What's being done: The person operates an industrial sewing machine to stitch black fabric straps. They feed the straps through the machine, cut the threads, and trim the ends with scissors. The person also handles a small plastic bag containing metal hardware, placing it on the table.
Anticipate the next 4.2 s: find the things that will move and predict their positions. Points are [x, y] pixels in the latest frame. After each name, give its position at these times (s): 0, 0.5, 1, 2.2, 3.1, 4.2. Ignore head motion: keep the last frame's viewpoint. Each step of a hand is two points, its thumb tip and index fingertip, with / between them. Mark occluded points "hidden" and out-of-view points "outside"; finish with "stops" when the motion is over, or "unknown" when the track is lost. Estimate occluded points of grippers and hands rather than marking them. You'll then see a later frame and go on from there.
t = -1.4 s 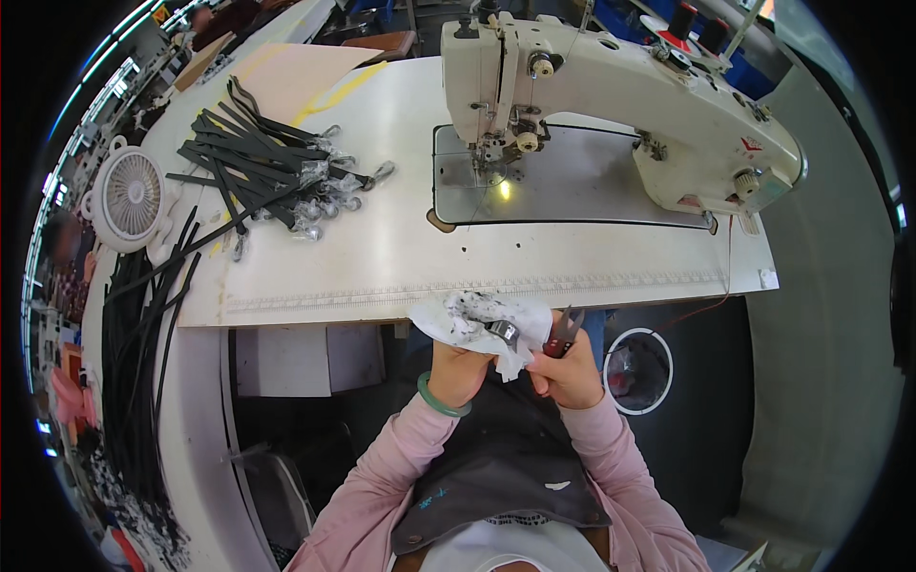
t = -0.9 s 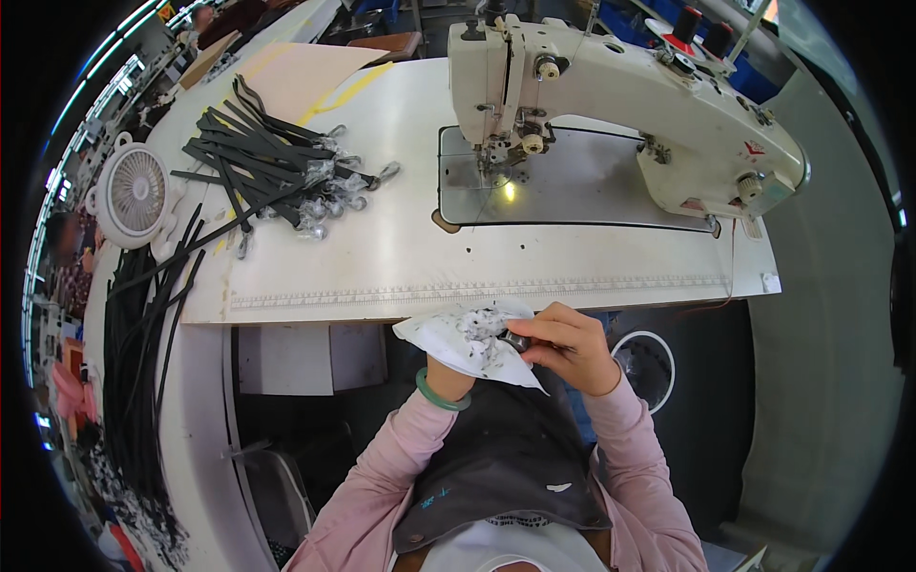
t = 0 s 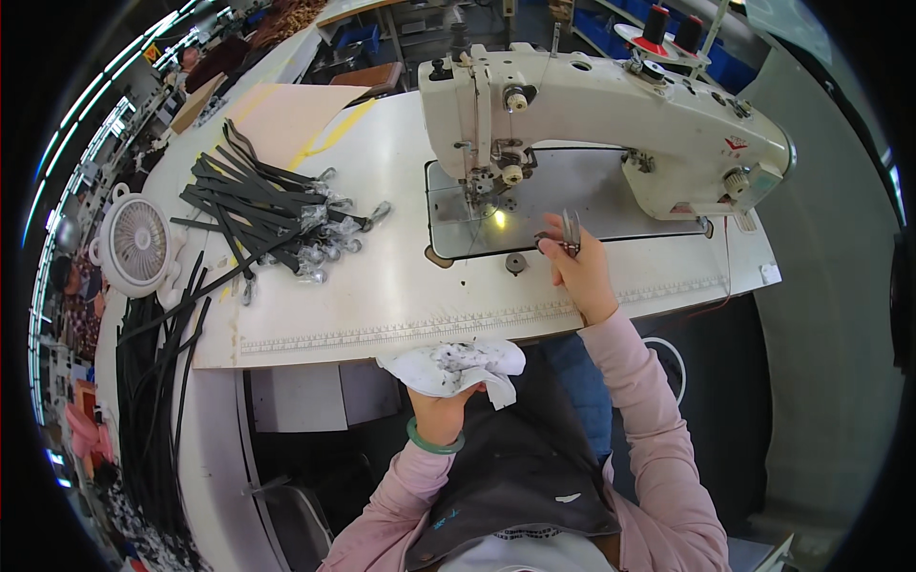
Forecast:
stained white cloth: [455, 368] [535, 361] [578, 347] [714, 206] stops
red-handled thread snips: [571, 235] [577, 316] [604, 353] [694, 275] [706, 52] hidden
metal bobbin case: [544, 240] [581, 236] stops
empty metal bobbin: [515, 263] [515, 263] [515, 263] [513, 264] hidden [653, 69]
bobbin with black thread: [653, 70] [653, 70] [653, 70] [653, 70] hidden [684, 113]
left hand: [477, 376]/[450, 344] [512, 391]/[509, 339] [552, 356]/[556, 332] [509, 292]/[511, 270] [651, 73]/[650, 61] [689, 115]/[692, 107]
right hand: [543, 246]/[546, 222] [562, 313]/[536, 327] [570, 361]/[570, 352] [682, 251]/[682, 246] [662, 41]/[660, 47] [728, 134]/[705, 129]

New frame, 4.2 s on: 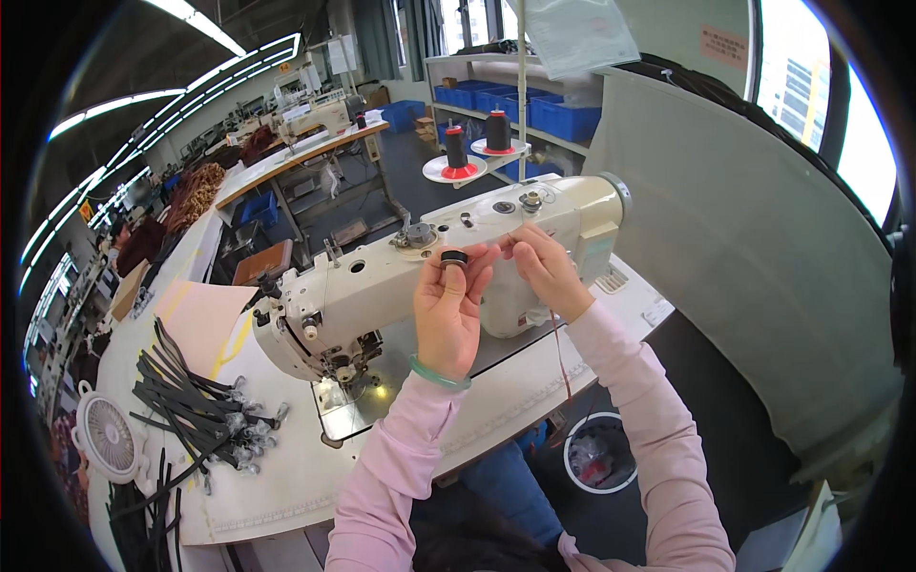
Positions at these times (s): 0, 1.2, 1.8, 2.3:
red-handled thread snips: hidden [519, 353] [531, 353] [539, 346]
bobbin with black thread: [454, 259] hidden [500, 363] [500, 363]
left hand: [453, 263]/[458, 249] [496, 372]/[497, 361] [442, 457]/[449, 444] [415, 424]/[422, 405]
right hand: [512, 245]/[499, 246] [522, 356]/[528, 349] [540, 343]/[541, 342] [587, 155]/[589, 156]

